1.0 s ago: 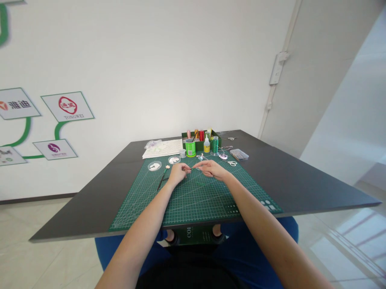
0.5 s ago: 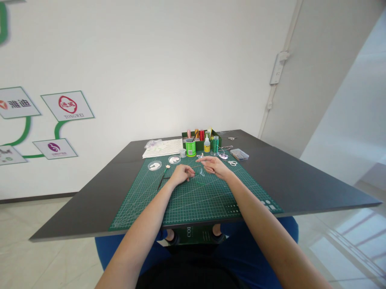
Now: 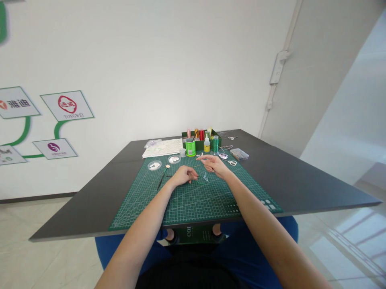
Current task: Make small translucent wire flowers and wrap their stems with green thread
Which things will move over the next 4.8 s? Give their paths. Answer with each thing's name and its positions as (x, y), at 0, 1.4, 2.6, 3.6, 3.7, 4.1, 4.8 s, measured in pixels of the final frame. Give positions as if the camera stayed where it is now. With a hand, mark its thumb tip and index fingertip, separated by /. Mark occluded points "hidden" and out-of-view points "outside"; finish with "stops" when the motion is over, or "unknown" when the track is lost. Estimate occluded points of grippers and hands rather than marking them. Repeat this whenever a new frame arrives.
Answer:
translucent pale blue flower on a wire stem: (202, 177) (204, 176) (197, 162) (191, 158) (191, 158) (188, 157) (186, 157)
left hand: (197, 179)/(197, 178) (201, 178)/(199, 176) (195, 165)/(193, 164) (188, 161)/(189, 158) (188, 161)/(188, 158) (186, 161)/(186, 158) (184, 159)/(184, 157)
right hand: (201, 161)/(197, 160) (201, 162)/(197, 162) (200, 166)/(197, 167) (199, 168)/(196, 170) (199, 168)/(196, 170) (199, 169)/(197, 171) (201, 168)/(199, 171)

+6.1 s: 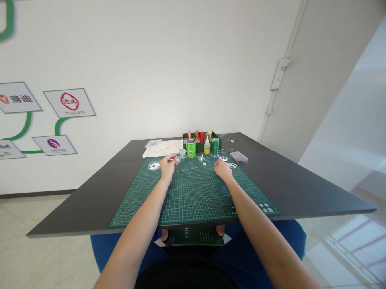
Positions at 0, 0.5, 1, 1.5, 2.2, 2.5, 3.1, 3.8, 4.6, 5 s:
translucent pale blue flower on a wire stem: (180, 154) (182, 155) (192, 159) (195, 161) (193, 161) (192, 162) (195, 170) (200, 175) (205, 179) (207, 179)
thin green thread: (200, 159) (203, 158) (200, 161) (194, 164) (191, 165) (190, 166) (193, 169) (197, 168) (201, 167) (203, 167)
left hand: (178, 157)/(177, 154) (180, 158)/(180, 155) (189, 163)/(190, 161) (192, 164)/(192, 162) (190, 163)/(191, 162) (190, 164)/(190, 164) (192, 171)/(192, 171) (196, 177)/(196, 177) (202, 180)/(201, 180) (204, 180)/(203, 180)
right hand: (216, 167)/(214, 166) (217, 165)/(218, 162) (207, 164)/(207, 161) (196, 169)/(193, 162) (196, 169)/(190, 166) (196, 170)/(190, 167) (198, 168)/(194, 169) (201, 162)/(197, 163) (204, 158)/(200, 157) (204, 159)/(201, 159)

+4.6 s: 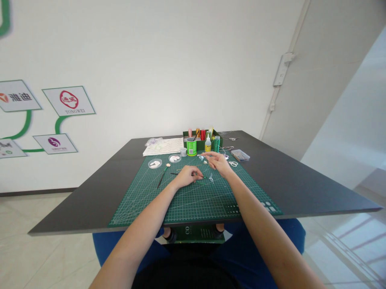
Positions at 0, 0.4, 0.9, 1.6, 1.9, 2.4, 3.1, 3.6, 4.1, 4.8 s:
translucent pale blue flower on a wire stem: (206, 177) (208, 177) (207, 171) (198, 161) (197, 159) (195, 158) (192, 155) (188, 155) (190, 155) (192, 155)
thin green thread: (202, 165) (204, 166) (203, 165) (198, 165) (196, 164) (196, 164) (200, 161) (205, 155) (196, 162) (200, 167)
left hand: (203, 178)/(202, 178) (205, 178)/(203, 178) (204, 173)/(202, 172) (195, 163)/(195, 162) (193, 161)/(194, 158) (191, 160)/(192, 159) (189, 159)/(189, 158) (186, 158)/(186, 156) (186, 159)/(187, 157) (189, 156)/(190, 155)
right hand: (205, 156)/(201, 156) (205, 157)/(202, 157) (205, 161)/(202, 162) (202, 167)/(199, 169) (202, 168)/(199, 170) (202, 167)/(199, 169) (210, 164)/(208, 165) (217, 159)/(217, 156) (203, 168)/(203, 168) (208, 175)/(207, 176)

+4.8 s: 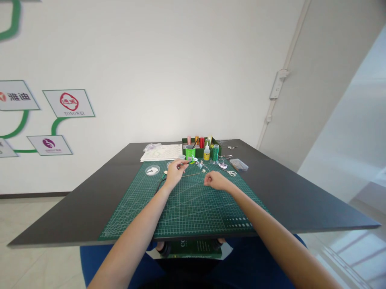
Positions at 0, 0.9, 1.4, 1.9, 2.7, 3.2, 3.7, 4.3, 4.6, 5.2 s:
translucent pale blue flower on a wire stem: (191, 163) (195, 163) (197, 163) (190, 166) (190, 169) (188, 171) (189, 173) (193, 178) (195, 181) (200, 187)
thin green thread: (198, 176) (208, 158) (199, 165) (189, 171) (189, 174) (188, 175) (188, 178) (191, 178) (192, 177) (196, 177)
left hand: (187, 165)/(189, 163) (192, 166)/(193, 164) (193, 167)/(194, 164) (187, 170)/(188, 167) (186, 172)/(187, 170) (184, 173)/(186, 171) (185, 175)/(186, 175) (189, 180)/(189, 180) (191, 182)/(191, 182) (197, 188)/(196, 188)
right hand: (206, 185)/(205, 186) (220, 156)/(218, 156) (199, 168)/(197, 163) (192, 177)/(189, 173) (195, 178)/(191, 178) (194, 181)/(190, 180) (194, 180)/(190, 181) (196, 178)/(192, 179) (199, 174)/(195, 174) (201, 170)/(196, 168)

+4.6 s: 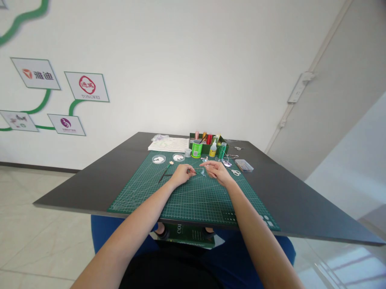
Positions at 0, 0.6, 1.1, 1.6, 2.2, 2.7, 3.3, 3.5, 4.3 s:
translucent pale blue flower on a wire stem: (199, 174) (204, 180) (207, 182) (206, 175) (201, 165) (198, 162) (194, 159) (193, 159) (189, 159)
left hand: (195, 174)/(195, 174) (200, 180)/(200, 180) (203, 183)/(203, 182) (204, 177)/(202, 176) (198, 167)/(197, 166) (194, 165)/(196, 162) (190, 163)/(192, 161) (189, 163)/(191, 161) (186, 162)/(188, 160)
right hand: (204, 167)/(200, 167) (207, 163)/(202, 161) (205, 164)/(201, 164) (204, 167)/(201, 168) (202, 171)/(199, 171) (202, 172)/(198, 173) (201, 172)/(198, 173) (200, 174)/(197, 175) (201, 176)/(198, 177)

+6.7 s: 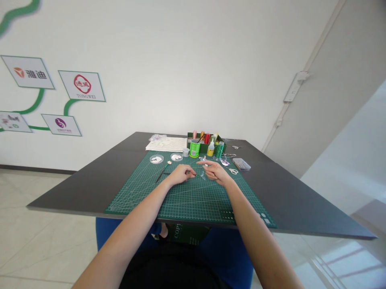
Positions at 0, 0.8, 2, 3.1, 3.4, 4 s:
translucent pale blue flower on a wire stem: (200, 175) (201, 177) (200, 166) (193, 160) (191, 158) (185, 152)
thin green thread: (196, 169) (197, 169) (199, 169) (193, 164) stops
left hand: (194, 177)/(196, 176) (199, 179)/(197, 178) (196, 170)/(197, 168) (192, 164)/(191, 162) (189, 162)/(189, 159) (183, 157)/(183, 154)

